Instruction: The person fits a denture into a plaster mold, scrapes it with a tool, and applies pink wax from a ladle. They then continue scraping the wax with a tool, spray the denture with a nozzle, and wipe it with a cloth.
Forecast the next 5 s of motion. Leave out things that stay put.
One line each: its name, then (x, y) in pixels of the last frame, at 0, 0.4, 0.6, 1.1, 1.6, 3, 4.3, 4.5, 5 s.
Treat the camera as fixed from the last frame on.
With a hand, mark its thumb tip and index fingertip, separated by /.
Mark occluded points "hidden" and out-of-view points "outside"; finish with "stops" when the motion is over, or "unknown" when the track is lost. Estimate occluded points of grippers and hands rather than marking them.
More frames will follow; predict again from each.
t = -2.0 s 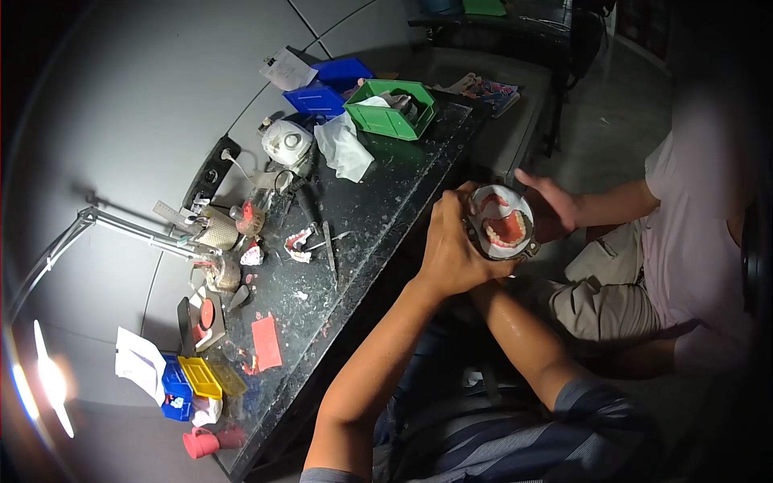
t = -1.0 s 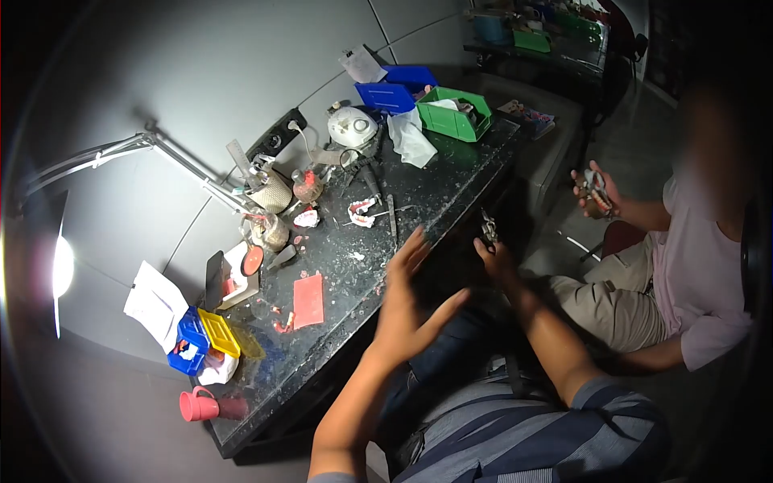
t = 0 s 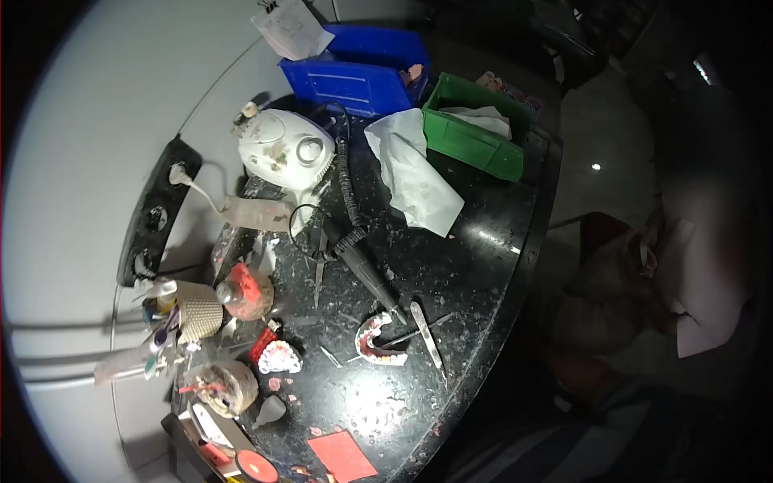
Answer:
left hand: (388, 423)/(391, 432) (408, 448)/(410, 454) (417, 471)/(417, 475) (397, 419)/(395, 424) (383, 415)/(383, 419) outside outside outside outside
right hand: (502, 351)/(509, 346) (475, 340)/(482, 336) (494, 335)/(495, 330) (505, 44)/(500, 43) (400, 71)/(390, 65) (393, 14)/(387, 10) unknown

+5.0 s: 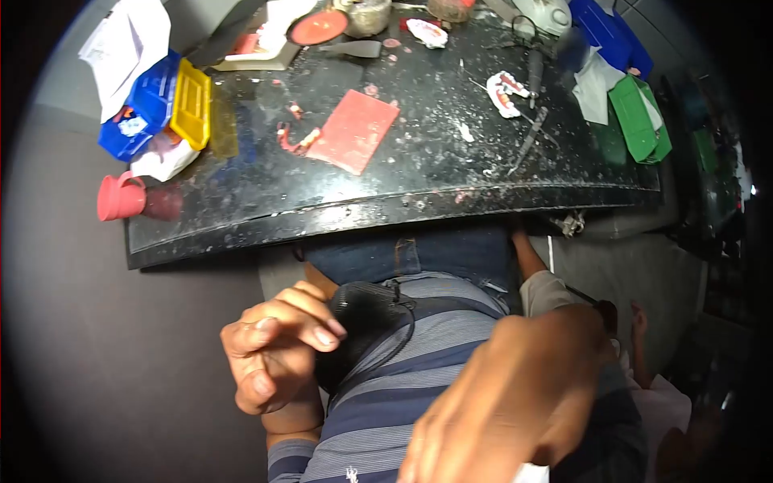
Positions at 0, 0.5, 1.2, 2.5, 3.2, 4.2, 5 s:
metal air spray gun: (571, 223) (571, 223) (571, 223) (598, 247) (436, 364) (367, 358) (371, 349)
crumpled white tissue: (529, 475) (452, 335) (247, 201) (243, 168) stops
curved pink partial denture: (295, 144) (295, 144) (295, 144) (224, 206) (261, 322) (265, 336) (266, 333)
left hand: (262, 399)/(266, 313) (243, 303)/(248, 232) (253, 202)/(239, 178) (201, 223)/(216, 216) (243, 324)/(251, 312) (256, 337)/(256, 318) (270, 338)/(254, 315)
right hand: outside (443, 367)/(373, 377) (348, 191)/(342, 167) (584, 254)/(580, 254) (423, 379)/(424, 358) (365, 370)/(359, 357) (364, 365)/(353, 350)

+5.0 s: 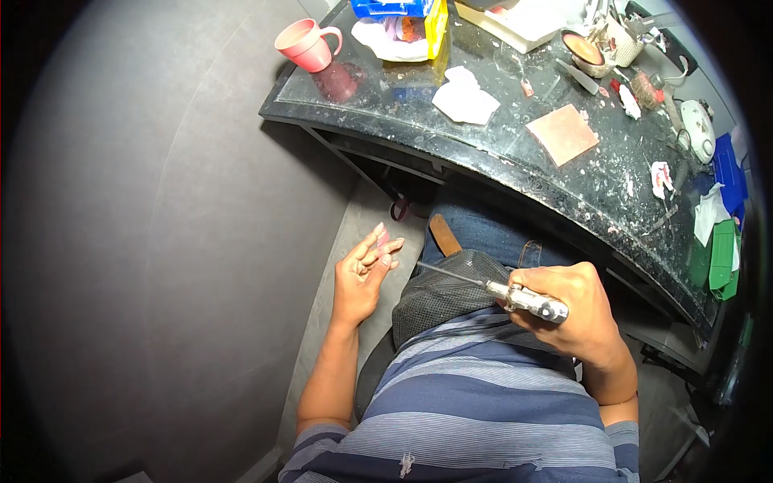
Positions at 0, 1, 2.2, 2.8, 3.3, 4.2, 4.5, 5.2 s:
metal air spray gun: (525, 299) (519, 299) (618, 294) (605, 299) (626, 298) (680, 315) (682, 310) (684, 319)
curved pink partial denture: (383, 246) (383, 251) (373, 232) (440, 243) (443, 227) (551, 188) (538, 165) (500, 110)
left hand: (388, 252)/(379, 225) (370, 248)/(380, 229) (360, 230)/(367, 218) (429, 249)/(441, 233) (431, 228)/(443, 214) (542, 179)/(549, 174) (529, 159)/(534, 146) (465, 104)/(490, 81)
right hand: (508, 313)/(514, 291) (501, 316)/(510, 295) (607, 307)/(604, 300) (577, 307)/(579, 298) (595, 303)/(598, 294) (633, 304)/(639, 298) (635, 302)/(640, 300) (646, 309)/(651, 303)

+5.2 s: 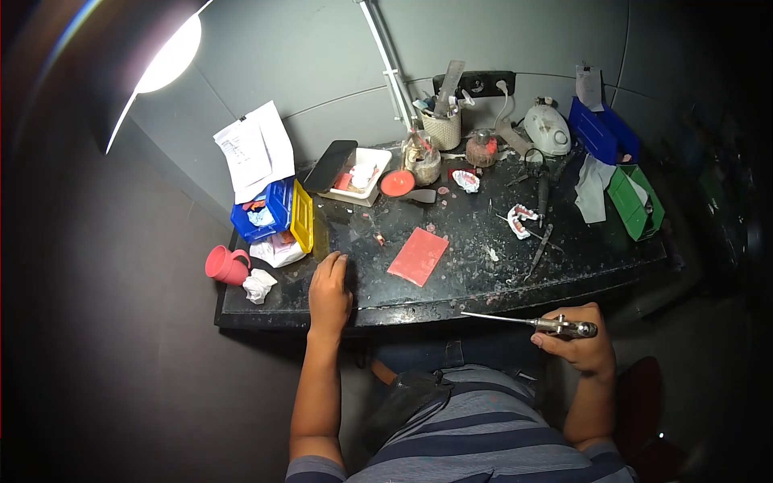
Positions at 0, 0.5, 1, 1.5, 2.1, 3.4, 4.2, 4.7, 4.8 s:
metal air spray gun: (562, 327) (576, 324) (580, 320) (567, 333) (527, 363) (519, 363) (511, 358) (530, 355) (549, 354)
curved pink partial denture: (359, 275) (334, 259) stops
small pink denture piece: (379, 239) (379, 239) hidden hidden (400, 366) (412, 348) (411, 345) (402, 327) (372, 302)
pink wax sheet: (418, 256) (423, 250) (445, 233) stops
left hand: (337, 281)/(344, 256) (425, 274)/(404, 263) (391, 243)/(389, 232) (385, 259)/(384, 255) (402, 367)/(404, 360) (415, 348)/(421, 335) (413, 347)/(414, 335) (401, 328)/(398, 316) (376, 304)/(370, 294)
right hand: (535, 340)/(539, 332) (548, 336)/(553, 327) (552, 332)/(557, 326) (538, 345)/(542, 334) (515, 376)/(515, 367) (511, 373)/(512, 362) (503, 371)/(504, 364) (518, 369)/(519, 362) (537, 369)/(537, 358)

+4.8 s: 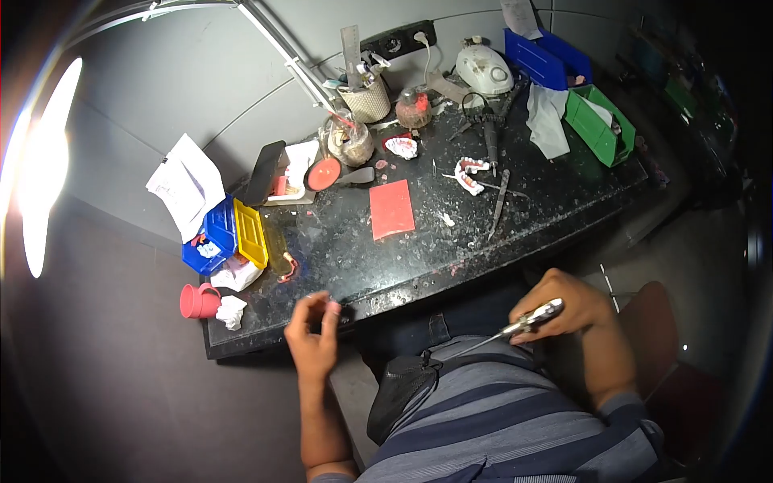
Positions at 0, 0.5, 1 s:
metal air spray gun: (531, 319) (613, 237) (606, 237)
left hand: (335, 304)/(326, 296) (277, 248)/(280, 270) (259, 234)/(245, 209)
right hand: (521, 338)/(518, 325) (594, 240)/(596, 232) (597, 229)/(600, 219)

